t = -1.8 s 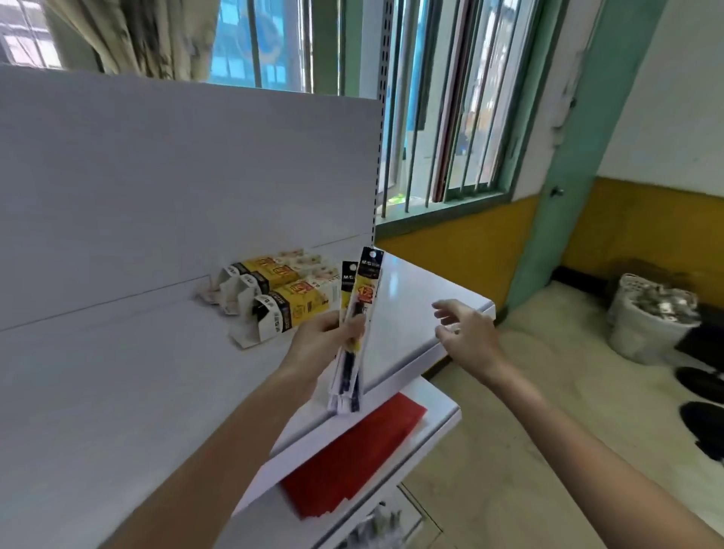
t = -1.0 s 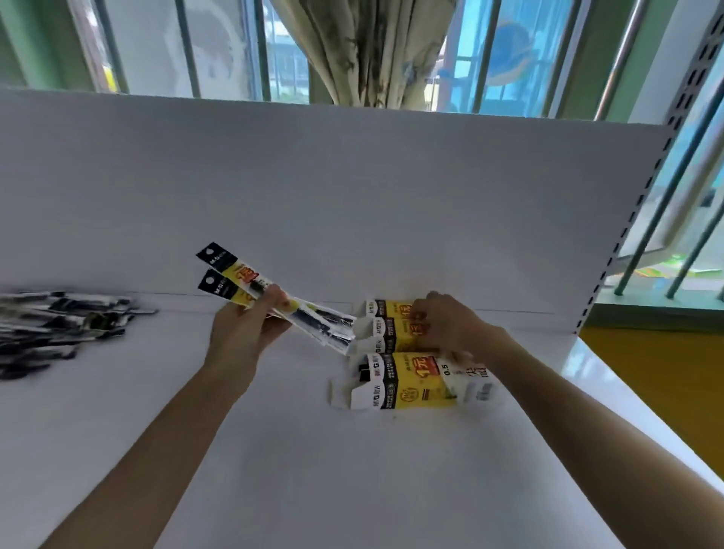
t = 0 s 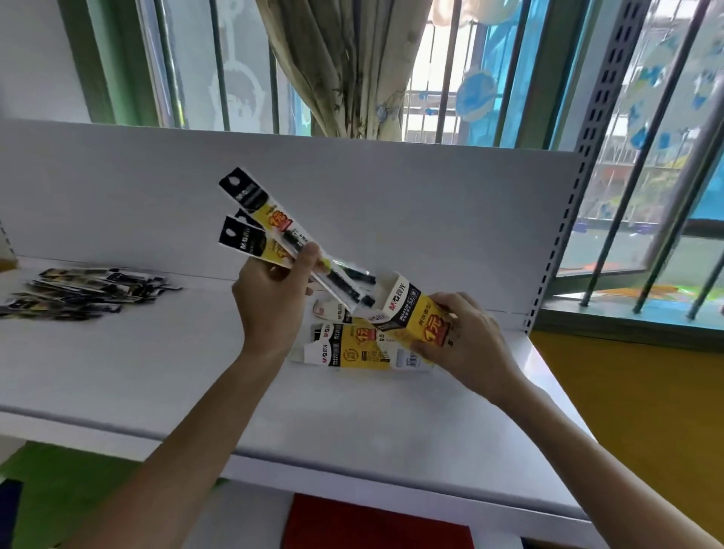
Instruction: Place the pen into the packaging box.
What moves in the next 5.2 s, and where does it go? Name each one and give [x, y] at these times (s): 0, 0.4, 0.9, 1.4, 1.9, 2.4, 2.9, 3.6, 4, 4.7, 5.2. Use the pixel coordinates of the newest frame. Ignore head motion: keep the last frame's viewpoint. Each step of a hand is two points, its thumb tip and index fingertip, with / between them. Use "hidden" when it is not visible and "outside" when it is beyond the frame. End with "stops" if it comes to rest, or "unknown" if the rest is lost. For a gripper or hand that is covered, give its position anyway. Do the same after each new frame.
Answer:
yellow pen refill box: [423, 318] [387, 332] [397, 334] [387, 341] [383, 348] [362, 308] stops
bunch of packaged pen refills: [296, 246] [286, 240] [342, 291] hidden hidden hidden hidden hidden hidden hidden hidden
left hand: [310, 240]/[312, 253] [294, 228]/[282, 229] [348, 242]/[316, 232] [338, 314]/[332, 314] [313, 323]/[319, 315] [194, 365]/[200, 347] outside outside outside outside outside
right hand: [411, 342]/[422, 298] [372, 367]/[385, 309] [388, 358]/[399, 309] [397, 368]/[399, 317] [384, 368]/[383, 320] [278, 341]/[279, 304] outside [39, 302]/[47, 305] outside [36, 291]/[43, 290] outside

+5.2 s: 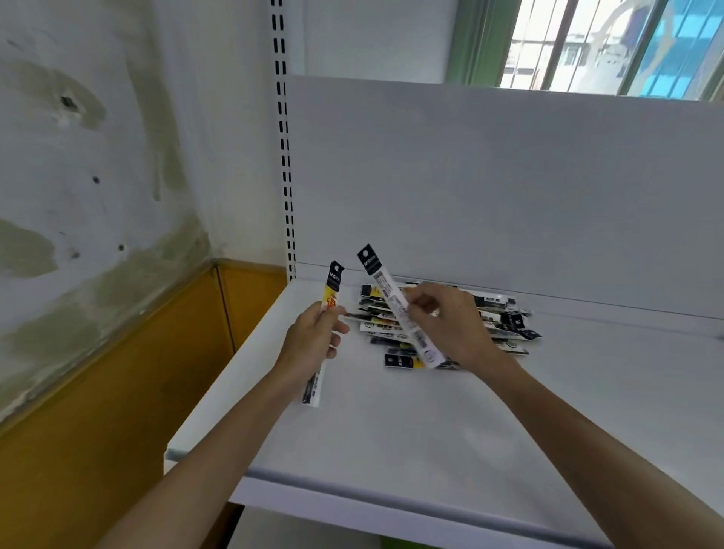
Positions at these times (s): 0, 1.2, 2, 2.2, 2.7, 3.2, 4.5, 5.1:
bunch of packaged pen refills: [324, 334] [303, 337] [398, 342] [501, 363] outside outside outside outside
left hand: [336, 301]/[348, 308] [313, 311]/[324, 310] [411, 299]/[421, 310] [524, 331]/[539, 335] outside outside outside outside
right hand: [411, 305]/[403, 302] [385, 341]/[395, 348] [416, 315]/[402, 324] [529, 353]/[504, 350] outside unknown

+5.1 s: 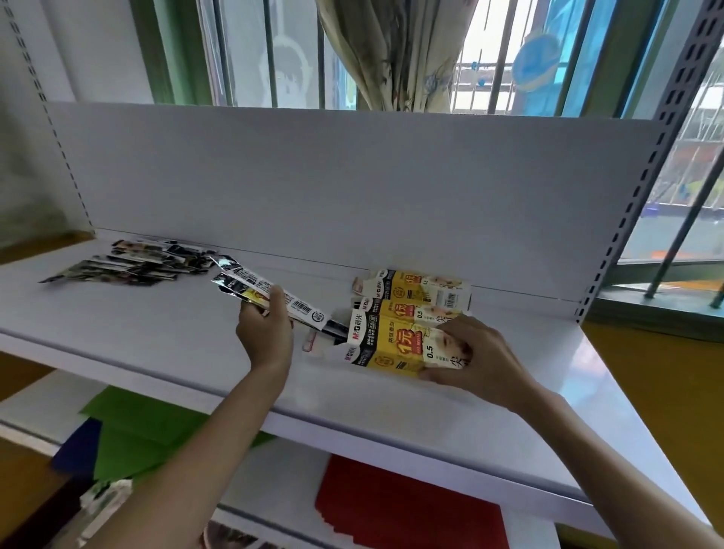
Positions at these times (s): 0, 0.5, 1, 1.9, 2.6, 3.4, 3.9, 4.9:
yellow pen refill box: [405, 343] [418, 323] [428, 327] [403, 345] stops
bunch of packaged pen refills: [278, 299] [342, 299] hidden hidden hidden hidden hidden hidden
bunch of packaged pen refills: hidden hidden hidden hidden hidden [68, 259] [32, 232] [33, 242]
left hand: [273, 285]/[280, 296] [329, 259]/[312, 258] [347, 274]/[360, 275] [40, 310]/[53, 283] outside [55, 270]/[76, 254] [33, 211]/[32, 207] [44, 213]/[54, 230]
right hand: [417, 376]/[426, 334] [430, 360]/[448, 321] [433, 363]/[449, 330] [166, 271]/[172, 230] [72, 290]/[84, 268] [138, 252]/[140, 248] [132, 248]/[139, 252] [124, 249]/[137, 243]

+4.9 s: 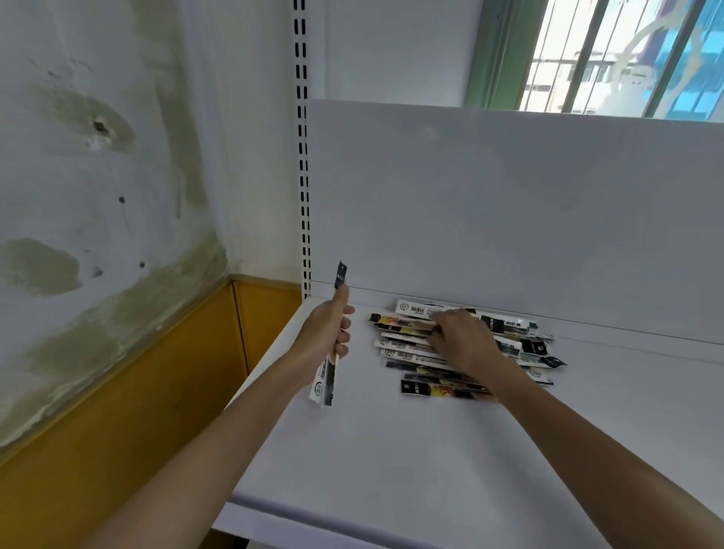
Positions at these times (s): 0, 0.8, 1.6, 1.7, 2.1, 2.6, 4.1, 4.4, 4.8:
bunch of packaged pen refills: [331, 334] [456, 332] outside outside outside outside outside outside hidden
left hand: [346, 286]/[357, 310] [463, 297]/[475, 315] outside outside outside outside outside outside outside
right hand: [431, 329]/[430, 315] [510, 354]/[499, 346] unknown

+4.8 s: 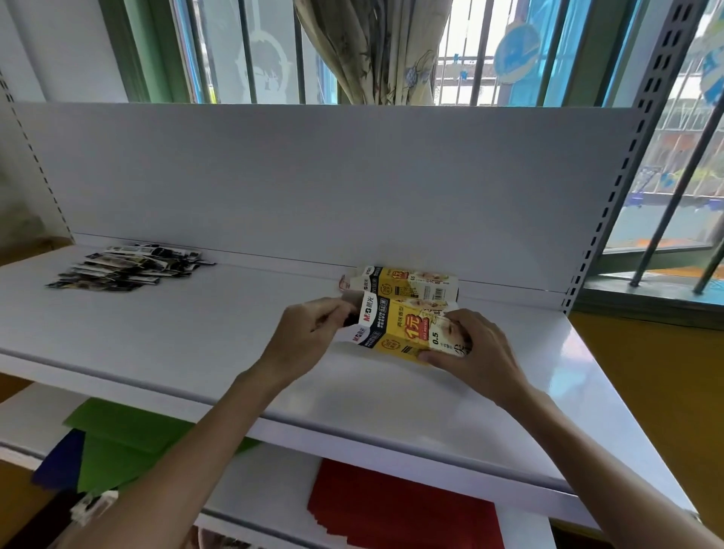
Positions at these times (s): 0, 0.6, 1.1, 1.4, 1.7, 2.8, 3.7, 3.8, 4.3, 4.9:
yellow pen refill box: [407, 328] [367, 340] [281, 329] stops
bunch of packaged pen refills: hidden hidden hidden hidden hidden hidden [28, 235] [30, 240] [19, 253] [36, 235]
left hand: [346, 304]/[361, 307] [261, 340]/[273, 330] outside outside outside [67, 264]/[79, 250] [26, 241]/[30, 249] [32, 250]/[26, 255] [14, 252]/[35, 246] [32, 234]/[47, 245]
right hand: [417, 356]/[440, 321] [362, 315]/[380, 296] [53, 303]/[60, 275] [49, 318]/[55, 303] [81, 289]/[85, 284] [96, 257]/[90, 260] [83, 243]/[83, 244] [64, 231]/[65, 234] [64, 238]/[81, 231] [27, 247]/[38, 246]

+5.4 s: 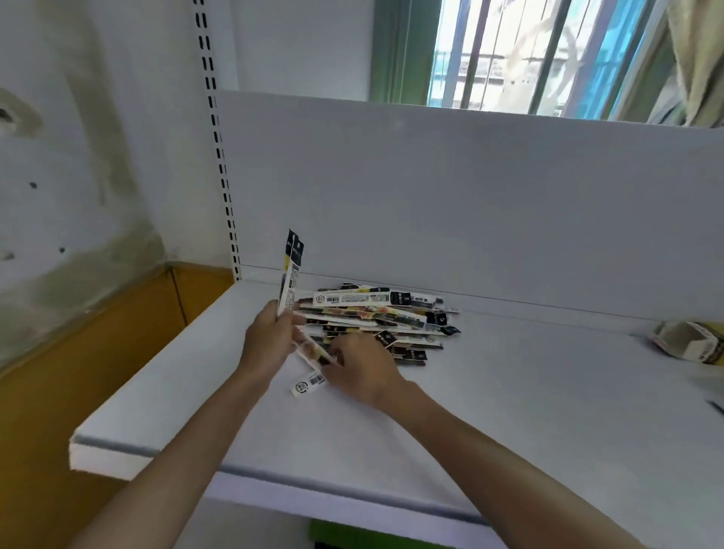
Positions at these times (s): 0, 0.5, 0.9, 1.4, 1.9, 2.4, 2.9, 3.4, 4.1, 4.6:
bunch of packaged pen refills: [285, 294] [359, 312] [580, 356] outside outside outside outside outside outside outside
left hand: [288, 305]/[299, 302] [368, 307]/[373, 312] [592, 365]/[617, 369] outside outside outside outside outside outside outside
right hand: [325, 358]/[332, 357] [370, 362]/[367, 350] [575, 414]/[581, 437] outside outside outside outside outside outside outside

